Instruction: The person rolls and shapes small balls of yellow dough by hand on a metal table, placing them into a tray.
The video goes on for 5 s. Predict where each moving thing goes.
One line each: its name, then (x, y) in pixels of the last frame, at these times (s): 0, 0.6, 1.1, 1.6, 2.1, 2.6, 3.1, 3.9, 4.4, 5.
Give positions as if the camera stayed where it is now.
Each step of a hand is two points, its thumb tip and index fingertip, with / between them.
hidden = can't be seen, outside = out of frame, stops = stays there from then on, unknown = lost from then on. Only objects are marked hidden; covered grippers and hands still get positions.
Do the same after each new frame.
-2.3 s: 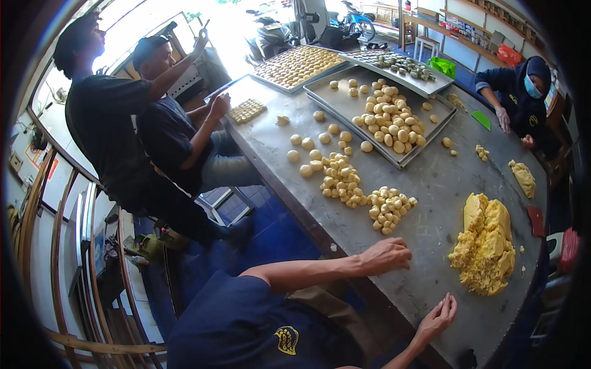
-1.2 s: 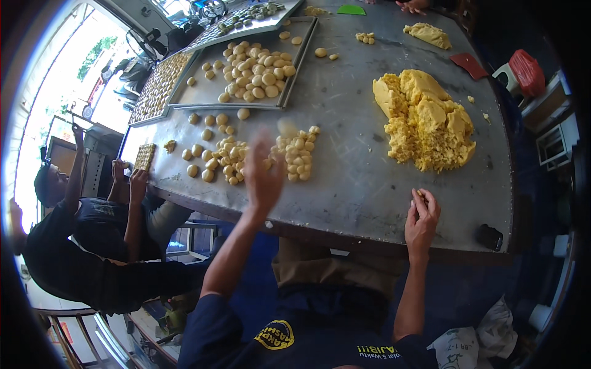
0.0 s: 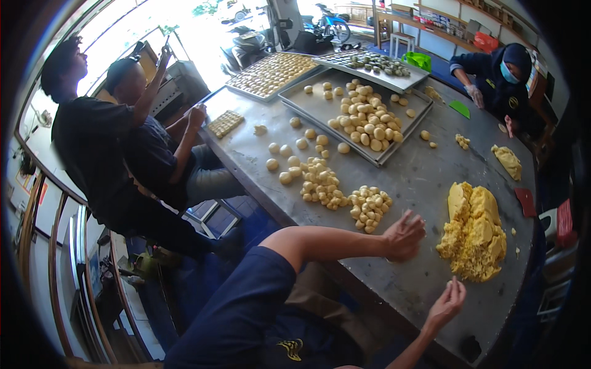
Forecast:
pale dough ball: hidden hidden (402, 259) (397, 256) (393, 258) (393, 255) (387, 255) (417, 278) (394, 279) hidden
left hand: (420, 246)/(422, 231) (420, 251)/(421, 239) (397, 257)/(397, 251) (397, 255)/(395, 248) (397, 259)/(396, 252) (394, 256)/(395, 249) (389, 252)/(391, 246) (413, 275)/(415, 273) (400, 286)/(403, 276) (408, 271)/(401, 275)
right hand: (452, 288)/(456, 279) (495, 266)/(508, 260) (472, 280)/(477, 280) (444, 295)/(458, 285) (445, 293)/(456, 281) (442, 298)/(460, 286) (452, 303)/(459, 290) (413, 287)/(424, 276) (398, 287)/(408, 271) (441, 287)/(453, 276)

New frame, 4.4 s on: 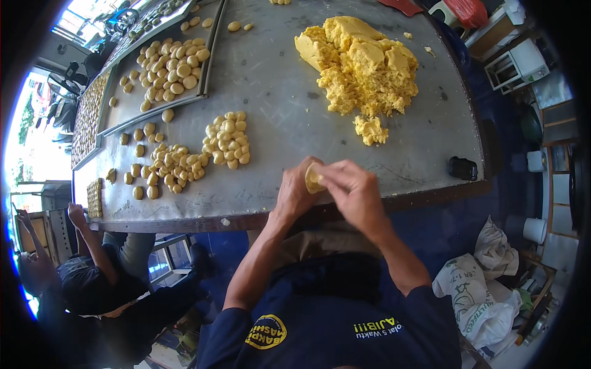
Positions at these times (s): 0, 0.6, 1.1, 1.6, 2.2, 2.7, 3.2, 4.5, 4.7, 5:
pale dough ball: (314, 178) hidden hidden (281, 166) (249, 156) hidden hidden hidden hidden hidden
pale dough ball: hidden hidden hidden hidden hidden hidden hidden (297, 155) (316, 153) (350, 154)
small clump of yellow filling: (371, 130) (369, 128) (372, 139) (375, 139) (374, 139) (369, 144) stops
left hand: (327, 177)/(321, 166) (319, 160)/(318, 168) (300, 168)/(300, 164) (270, 139)/(269, 141) (241, 161)/(230, 148) (238, 111)/(239, 105) (311, 133)/(297, 124) (294, 149)/(289, 144) (308, 143)/(307, 141) (340, 150)/(345, 145)
right hand: (323, 185)/(316, 163) (371, 142)/(374, 122) (372, 152)/(378, 137) (374, 152)/(380, 136) (377, 148)/(389, 123) (379, 153)/(375, 133) (384, 150)/(386, 130) (399, 161)/(396, 138) (391, 174)/(384, 152) (354, 158)/(354, 141)

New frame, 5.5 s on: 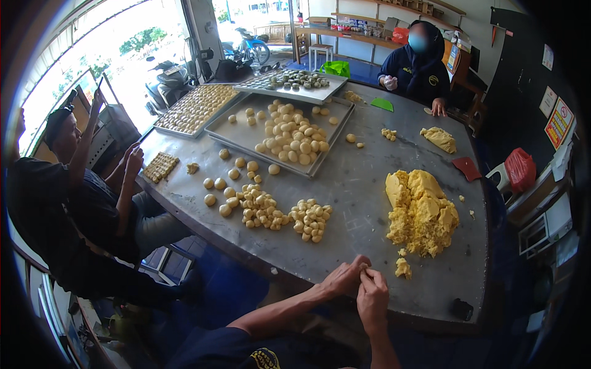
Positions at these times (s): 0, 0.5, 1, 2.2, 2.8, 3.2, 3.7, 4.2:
pale dough ball: (365, 268) hidden hidden (311, 178) hidden hidden hidden hidden
small clump of yellow filling: (403, 268) (404, 253) (402, 270) (406, 275) (413, 266) (402, 267) stops
left hand: (363, 278)/(363, 269) (365, 267)/(361, 270) (349, 267)/(348, 262) (301, 207)/(300, 190) (323, 221)/(325, 213) (358, 246)/(353, 234) (361, 246)/(358, 235) (339, 261)/(337, 251)
right hand: (362, 279)/(363, 268) (394, 264)/(396, 251) (397, 283)/(403, 266) (404, 281)/(408, 267) (411, 273)/(419, 259) (403, 275)/(409, 261) (418, 276)/(423, 261) (409, 279)/(411, 267)

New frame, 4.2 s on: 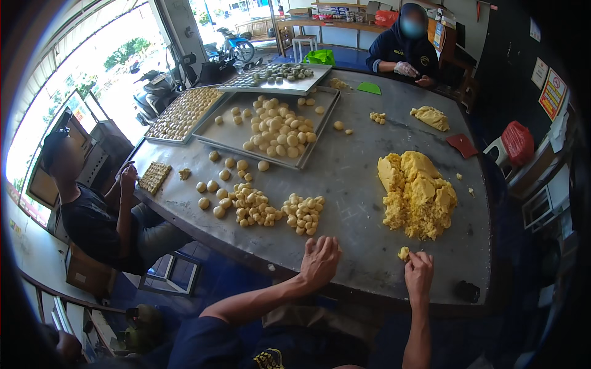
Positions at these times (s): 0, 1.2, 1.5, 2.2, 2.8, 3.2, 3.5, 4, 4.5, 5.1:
pale dough ball: hidden (360, 256) (357, 261) hidden hidden (335, 249) (338, 249) hidden hidden hidden
left hand: (337, 252)/(333, 242) (360, 265)/(358, 258) (364, 266)/(359, 259) (370, 251)/(366, 259) (340, 248)/(340, 244) (341, 218)/(337, 219) (344, 230)/(343, 222) (319, 202)/(318, 195) (355, 239)/(346, 230) (365, 225)/(359, 215)
right hand: (410, 264)/(412, 252) (361, 266)/(360, 257) (366, 262)/(370, 252) (406, 255)/(409, 245) (405, 264)/(406, 256) (405, 268)/(407, 259) (406, 266)/(408, 258) (408, 266)/(408, 257) (408, 264)/(409, 255) (405, 262)/(410, 249)

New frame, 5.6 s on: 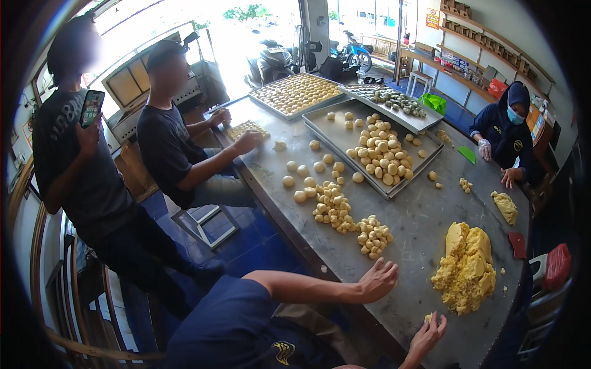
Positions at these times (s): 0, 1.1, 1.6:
pale dough ball: hidden (407, 301) (414, 311)
left hand: (390, 281)/(395, 272) (403, 306)/(404, 299) (404, 317)/(401, 311)
right hand: (427, 322)/(436, 313) (405, 307)/(409, 298) (405, 307)/(419, 293)

